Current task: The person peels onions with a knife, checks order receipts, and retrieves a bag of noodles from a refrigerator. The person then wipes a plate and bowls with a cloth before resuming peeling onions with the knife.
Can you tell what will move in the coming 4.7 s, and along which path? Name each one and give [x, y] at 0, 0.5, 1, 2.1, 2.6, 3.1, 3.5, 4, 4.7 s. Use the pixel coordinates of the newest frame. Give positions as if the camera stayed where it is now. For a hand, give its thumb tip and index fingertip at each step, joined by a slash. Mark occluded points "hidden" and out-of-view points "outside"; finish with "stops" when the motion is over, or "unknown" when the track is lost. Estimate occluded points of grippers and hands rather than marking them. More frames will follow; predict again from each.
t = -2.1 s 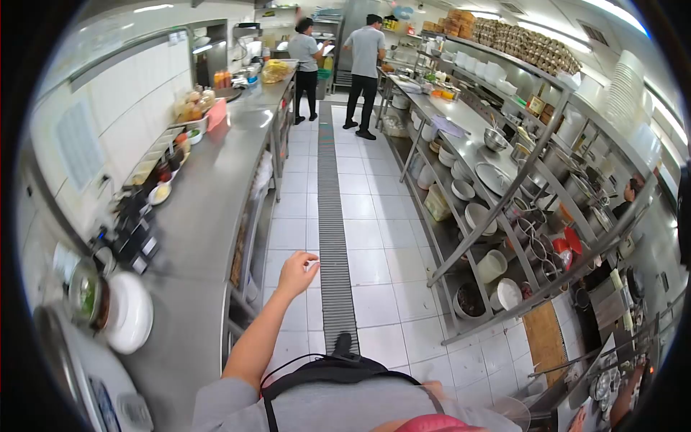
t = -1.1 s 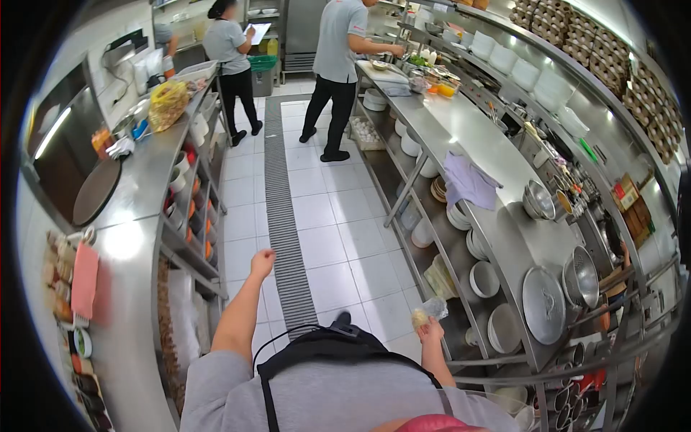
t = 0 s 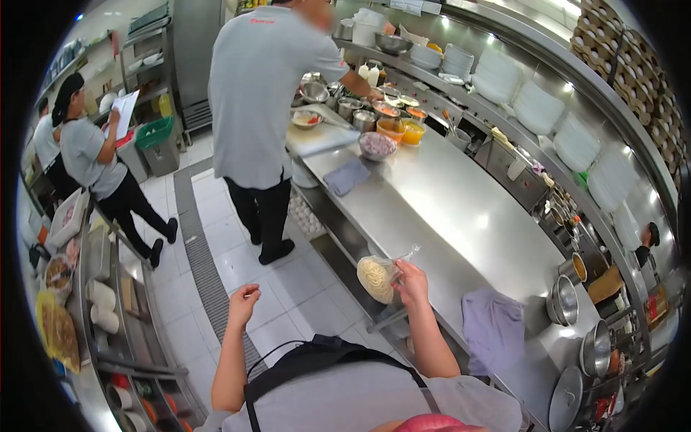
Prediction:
clear bag of noodles: [377, 278] [356, 170] [335, 157] [337, 142] [337, 142] hidden hidden hidden hidden
left hand: [258, 293]/[258, 287] [333, 175]/[329, 157] [335, 145]/[331, 149] [345, 187]/[342, 174] [343, 182]/[344, 184] [300, 230]/[296, 218] [243, 269]/[238, 267] [296, 168]/[295, 170] [297, 154]/[299, 157]
right hand: [398, 260]/[394, 261] [364, 157]/[361, 160] [357, 160]/[358, 158] [353, 186]/[353, 182] [372, 191]/[374, 193] [328, 226]/[327, 223] [348, 269]/[349, 262] [349, 271]/[352, 269] [344, 274]/[350, 276]

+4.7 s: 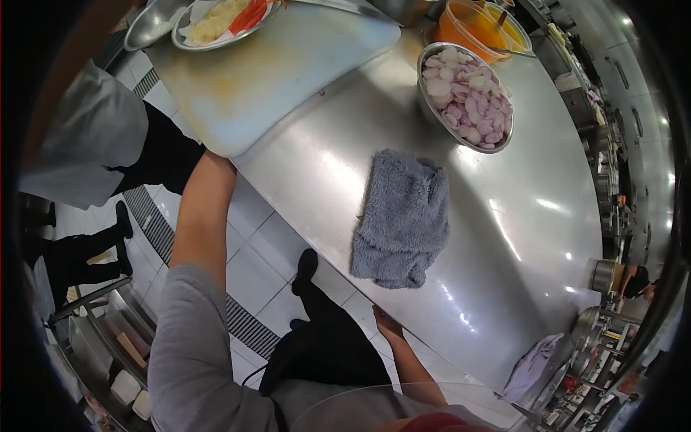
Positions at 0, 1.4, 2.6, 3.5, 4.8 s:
white round plate: hidden [253, 360] [211, 397] [202, 352] [326, 245]
large white bowl: hidden [360, 202] outside hidden hidden
left hand: [235, 82]/[241, 84] [236, 369]/[236, 361] [198, 413]/[195, 394] [182, 386]/[181, 359] [284, 267]/[277, 235]
right hand: [374, 309]/[380, 301] [387, 182]/[403, 174] [445, 401]/[457, 395] unknown

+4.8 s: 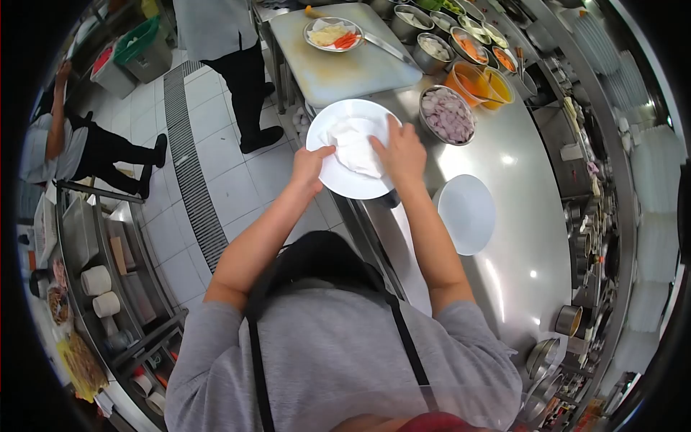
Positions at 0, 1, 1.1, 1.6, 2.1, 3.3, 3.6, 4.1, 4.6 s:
white round plate: [355, 149] [343, 147] [341, 147] [350, 94] [359, 69] hidden hidden hidden hidden
large white bowl: [464, 214] [368, 113] [361, 112] [370, 61] [381, 42] hidden hidden hidden hidden
black-handled paring knife: hidden hidden hidden hidden hidden [60, 316] [60, 316] [57, 312] [46, 297]
left hand: [334, 149]/[332, 140] [324, 116]/[334, 120] [314, 114]/[329, 116] [331, 86]/[344, 84] [350, 65]/[337, 68] [233, 380]/[232, 381] [159, 382]/[161, 380] [76, 360]/[75, 360] [63, 313]/[57, 313]
right hand: [378, 142]/[396, 121] [362, 166]/[364, 160] [361, 166]/[361, 158] [378, 110]/[379, 94] [389, 86]/[390, 78] [112, 308]/[112, 307] [97, 324]/[95, 323] [61, 304]/[56, 303] [48, 293]/[48, 295]

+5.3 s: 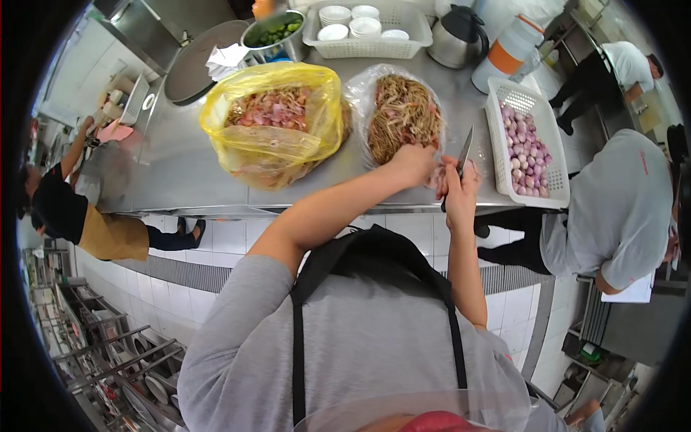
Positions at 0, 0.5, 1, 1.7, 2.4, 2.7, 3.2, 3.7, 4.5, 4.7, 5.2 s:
black-handled paring knife: [459, 167] [405, 149] [315, 136] [209, 134] [247, 132] [231, 114] [248, 133] [252, 131] [229, 128] [229, 126] [227, 118]
small red onion: hidden [386, 115] [291, 95] [221, 115] [224, 104] [237, 104] [243, 108] [236, 101] [237, 99] [232, 106] [233, 99]
left hand: [424, 170]/[423, 167] [378, 115]/[378, 107] [283, 103]/[285, 87] [213, 115]/[220, 106] [216, 109]/[225, 97] [230, 107]/[240, 95] [233, 108]/[247, 97] [227, 104]/[240, 90] [232, 103]/[237, 89] [232, 110]/[230, 93] [223, 102]/[235, 89]
right hand: [449, 166]/[444, 159] [411, 135]/[401, 124] [313, 124]/[308, 96] [222, 116]/[224, 123] [252, 112]/[253, 105] [237, 122]/[244, 97] [252, 119]/[256, 103] [256, 114]/[264, 93] [234, 117]/[242, 100] [238, 110]/[238, 110] [241, 100]/[240, 107]

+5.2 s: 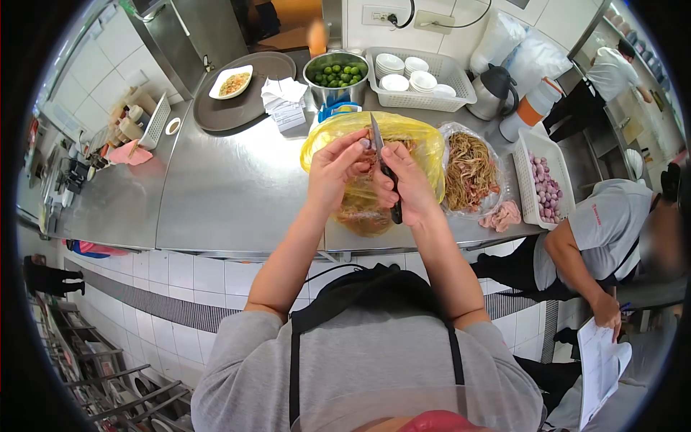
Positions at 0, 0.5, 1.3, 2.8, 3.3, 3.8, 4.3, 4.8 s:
black-handled paring knife: [384, 165] [405, 158] [381, 175] [375, 160] [393, 163] [379, 172] [386, 163] [371, 166]
small red onion: [365, 144] [358, 144] [362, 145] [354, 155] [357, 148] [361, 159] [356, 153] [358, 150]
left hand: [356, 145]/[363, 133] [352, 149]/[355, 133] [362, 155]/[354, 134] [302, 138]/[343, 121] [348, 151]/[356, 142] [349, 158]/[358, 154] [344, 152]/[356, 139] [355, 158]/[357, 142]
right hand: [388, 148]/[384, 156] [409, 141]/[398, 140] [380, 163]/[374, 144] [356, 164]/[362, 144] [375, 153]/[371, 135] [381, 183]/[372, 153] [386, 171]/[381, 143] [373, 179]/[370, 151]

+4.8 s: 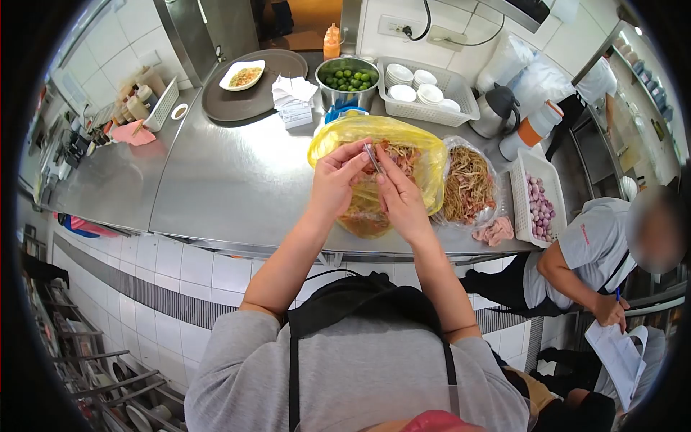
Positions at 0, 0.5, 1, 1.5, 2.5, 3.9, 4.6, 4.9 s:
black-handled paring knife: [378, 167] [385, 169] [388, 164] [379, 161] [379, 155] [398, 155] [407, 152] [393, 169]
small red onion: [367, 150] [370, 152] [365, 150] [367, 155] [370, 150] [335, 170] [336, 179] [347, 179]
left hand: [364, 157]/[367, 143] [362, 157]/[368, 138] [355, 148]/[361, 135] [368, 156]/[368, 142] [367, 151]/[368, 138] [320, 149]/[345, 143] [318, 161]/[339, 147] [343, 172]/[349, 147]
right hand: [379, 180]/[378, 153] [385, 157]/[378, 154] [384, 163]/[383, 145] [379, 167]/[379, 146] [378, 166]/[377, 142] [398, 163]/[397, 141] [397, 155]/[405, 152] [368, 176]/[367, 166]

